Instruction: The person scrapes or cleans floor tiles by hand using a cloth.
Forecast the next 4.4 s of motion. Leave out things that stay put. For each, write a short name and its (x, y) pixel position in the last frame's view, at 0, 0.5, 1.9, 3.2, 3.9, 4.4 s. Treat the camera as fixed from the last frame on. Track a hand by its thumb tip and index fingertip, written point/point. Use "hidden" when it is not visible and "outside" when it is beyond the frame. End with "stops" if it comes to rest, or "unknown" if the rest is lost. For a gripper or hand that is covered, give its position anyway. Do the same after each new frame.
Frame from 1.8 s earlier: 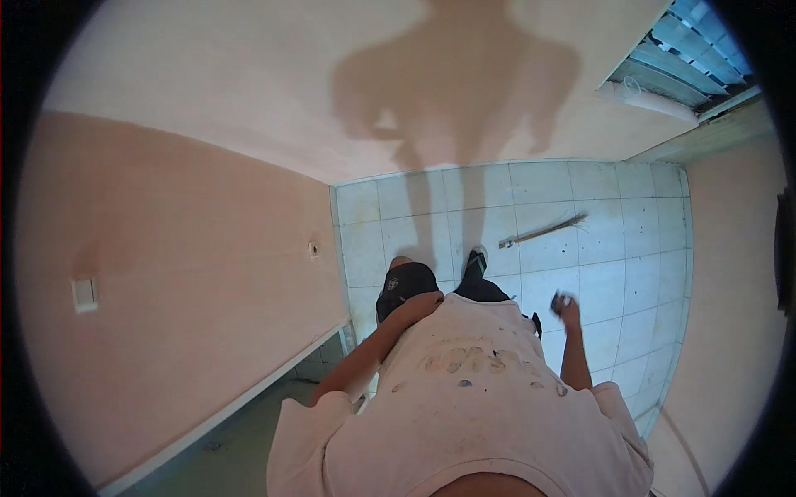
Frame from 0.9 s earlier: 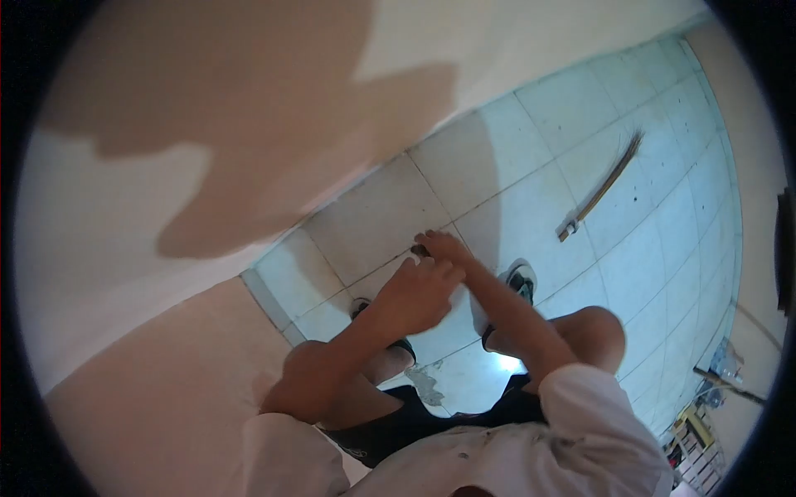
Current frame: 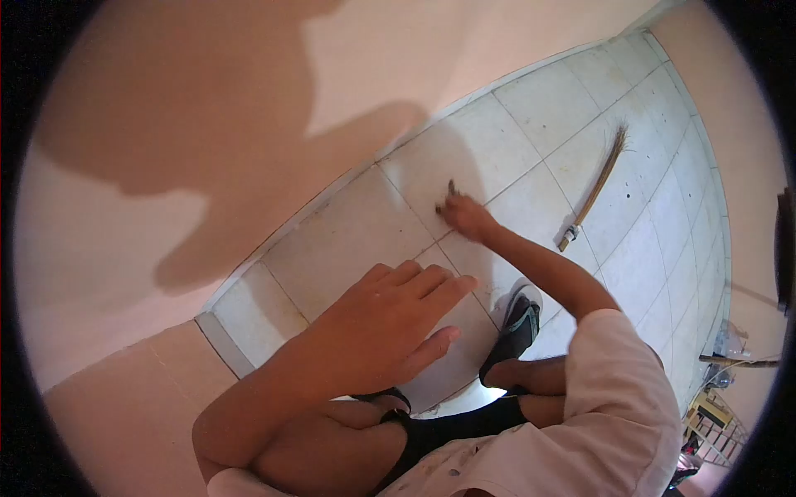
small dark patterned cloth: (446, 200) (448, 212) (435, 163) (448, 188) stops
left hand: (452, 334)/(466, 284) (348, 330)/(350, 315) (360, 349)/(357, 336) stops
right hand: (449, 209)/(449, 205) (447, 231)/(441, 223) (436, 174)/(432, 167) (447, 192)/(448, 183) (449, 201)/(451, 196) (451, 194)/(453, 188)

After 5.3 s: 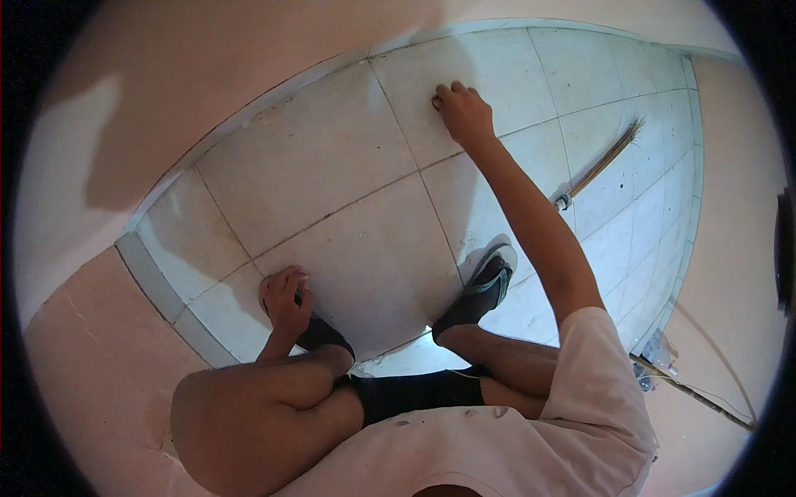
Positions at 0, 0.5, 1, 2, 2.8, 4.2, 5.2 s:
small dark patterned cloth: (440, 101) (433, 91) (389, 137) (313, 196) (321, 168) (355, 112) (224, 212)
left hand: (305, 289)/(304, 278) (305, 288)/(304, 278) (302, 291)/(301, 280) (302, 289)/(299, 279) (304, 289)/(301, 277) (303, 291)/(300, 279) (214, 224)/(195, 210)
right hand: (437, 104)/(443, 98) (430, 93)/(436, 84) (387, 139)/(390, 131) (309, 226)/(299, 221) (312, 193)/(304, 185) (347, 123)/(346, 113) (311, 216)/(308, 209)

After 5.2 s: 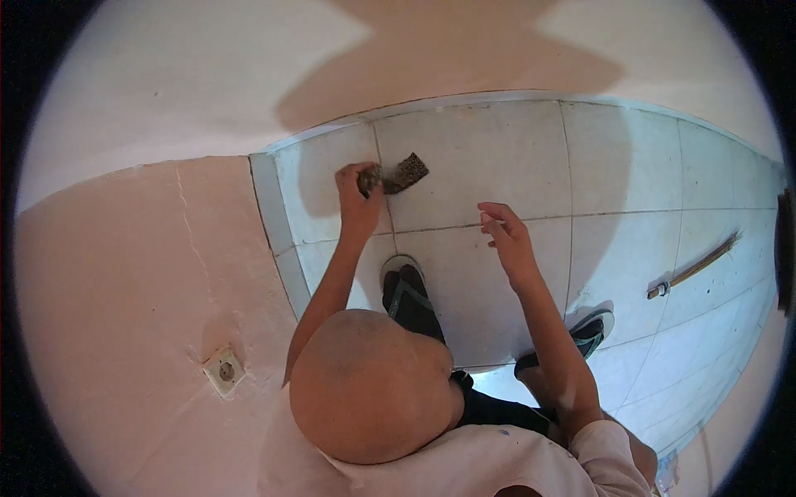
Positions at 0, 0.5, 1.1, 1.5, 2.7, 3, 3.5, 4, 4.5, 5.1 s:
small dark patterned cloth: (393, 178) (386, 173) (401, 180) (418, 157) (473, 122) (467, 157) (646, 208) (659, 376) (660, 322) (641, 336)
left hand: (377, 184)/(365, 163) (360, 168)/(361, 150) (383, 175)/(384, 155) (416, 143)/(418, 126) (484, 132)/(494, 118) (478, 166)/(492, 151) (505, 194)/(533, 153) (507, 166)/(533, 147) (425, 142)/(440, 132) (524, 113)/(525, 102)
right hand: (485, 217)/(480, 210) (488, 221)/(483, 216) (479, 226)/(475, 220) (476, 231)/(474, 221) (461, 230)/(458, 220) (524, 207)/(529, 189) (666, 202)/(657, 192) (665, 370)/(674, 366) (656, 327)/(663, 320) (634, 334)/(639, 329)

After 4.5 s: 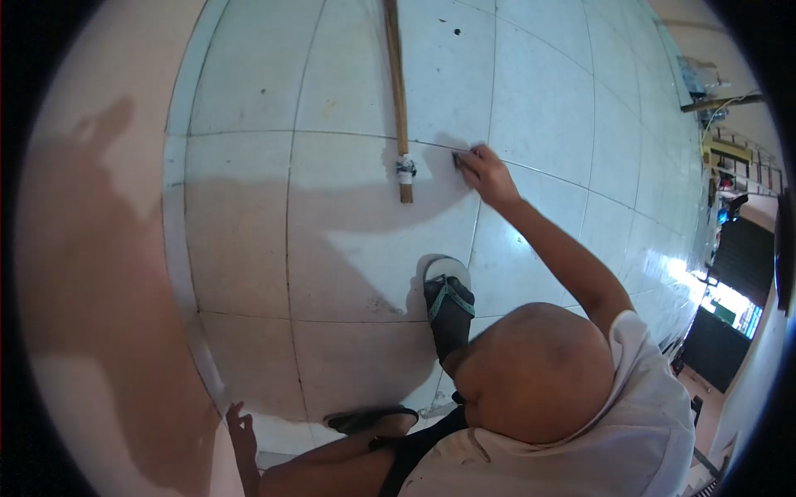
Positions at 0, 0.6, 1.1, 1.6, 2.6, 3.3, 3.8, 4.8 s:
small dark patterned cloth: (461, 162) (479, 187) (483, 184) (477, 187) (504, 325) (536, 245) (554, 245) (540, 253)
stick broom: (398, 87) (398, 87) (398, 87) (390, 73) (258, 85) stops
left hand: (247, 419)/(241, 405) (216, 438)/(209, 424) (236, 198)/(245, 180) (411, 128)/(423, 122) (293, 91)/(284, 82) (291, 90)/(281, 83) stops
right hand: (467, 172)/(461, 155) (467, 210)/(462, 199) (467, 201)/(463, 183) (463, 193)/(465, 177) (502, 323)/(507, 321) (528, 232)/(529, 231) (547, 240)/(549, 239) (517, 238)/(521, 233)

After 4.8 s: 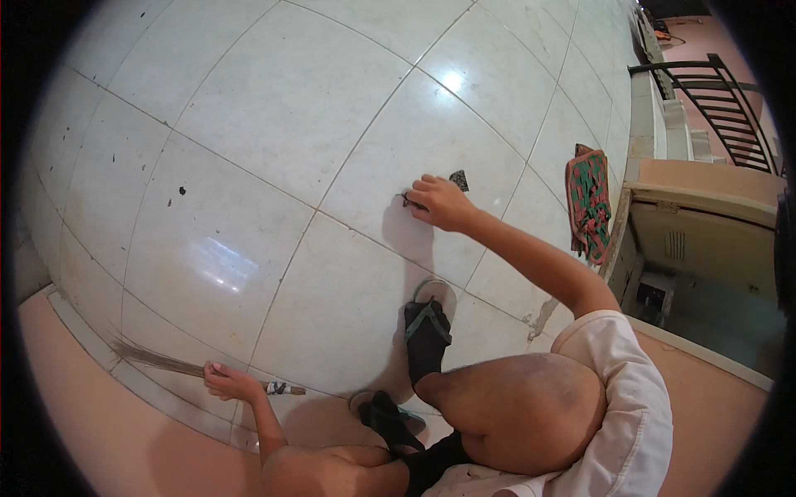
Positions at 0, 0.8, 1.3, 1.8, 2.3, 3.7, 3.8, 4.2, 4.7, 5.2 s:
small dark patterned cloth: (445, 188) (517, 151) (523, 141) (494, 165) (436, 251) (336, 272) (304, 272) (306, 324) (254, 279) (152, 216)
stick broom: (205, 372) (199, 379) (197, 379) (200, 375) (201, 374) (207, 344) (209, 345) (211, 344) (213, 345) (218, 360)
left hand: (215, 364)/(208, 364) (214, 359)/(204, 364) (215, 357)/(202, 364) (218, 355)/(204, 362) (218, 357)/(205, 363) (215, 366)/(192, 377) (215, 367)/(192, 375) (213, 366)/(190, 374) (214, 363)/(192, 368) (222, 359)/(203, 359)
right hand: (416, 207)/(413, 200) (523, 127)/(523, 126) (528, 119)/(524, 115) (467, 164)/(465, 157) (415, 288)/(404, 278) (357, 273)/(336, 244) (320, 274)/(296, 247) (320, 325)/(303, 314) (246, 274)/(245, 253) (148, 220)/(153, 203)

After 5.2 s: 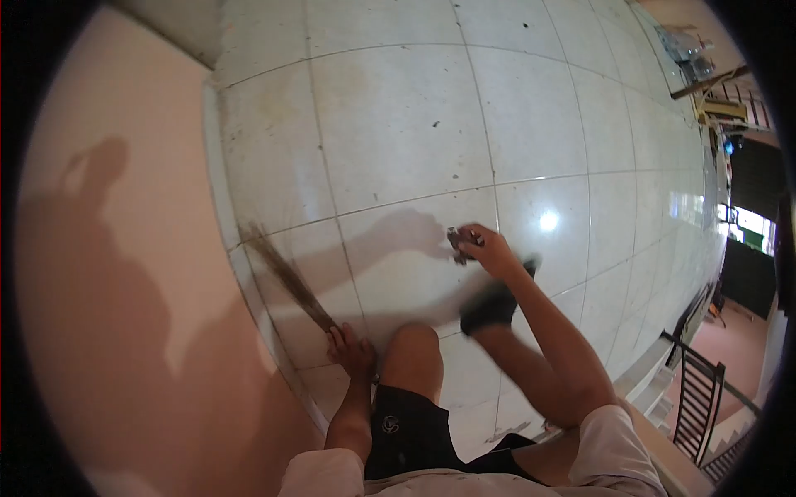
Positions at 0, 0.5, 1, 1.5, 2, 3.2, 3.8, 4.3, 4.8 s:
small dark patterned cloth: (461, 244) (462, 181) (449, 209) (636, 235) (620, 119) (771, 221) (762, 194) (754, 130) hidden
stick broom: (318, 313) (310, 323) (306, 318) (298, 298) (296, 299) outside outside hidden hidden
left hand: (363, 336)/(344, 323) (363, 338)/(342, 326) (364, 337)/(339, 322) (368, 338)/(351, 322) (390, 386)/(378, 370) unknown
right hand: (461, 246)/(464, 231) (465, 176)/(464, 166) (453, 209)/(451, 203) (641, 239)/(637, 213) (626, 128)/(614, 110) (773, 229)/(770, 224) (767, 195)/(757, 192) (759, 134)/(752, 134) unknown

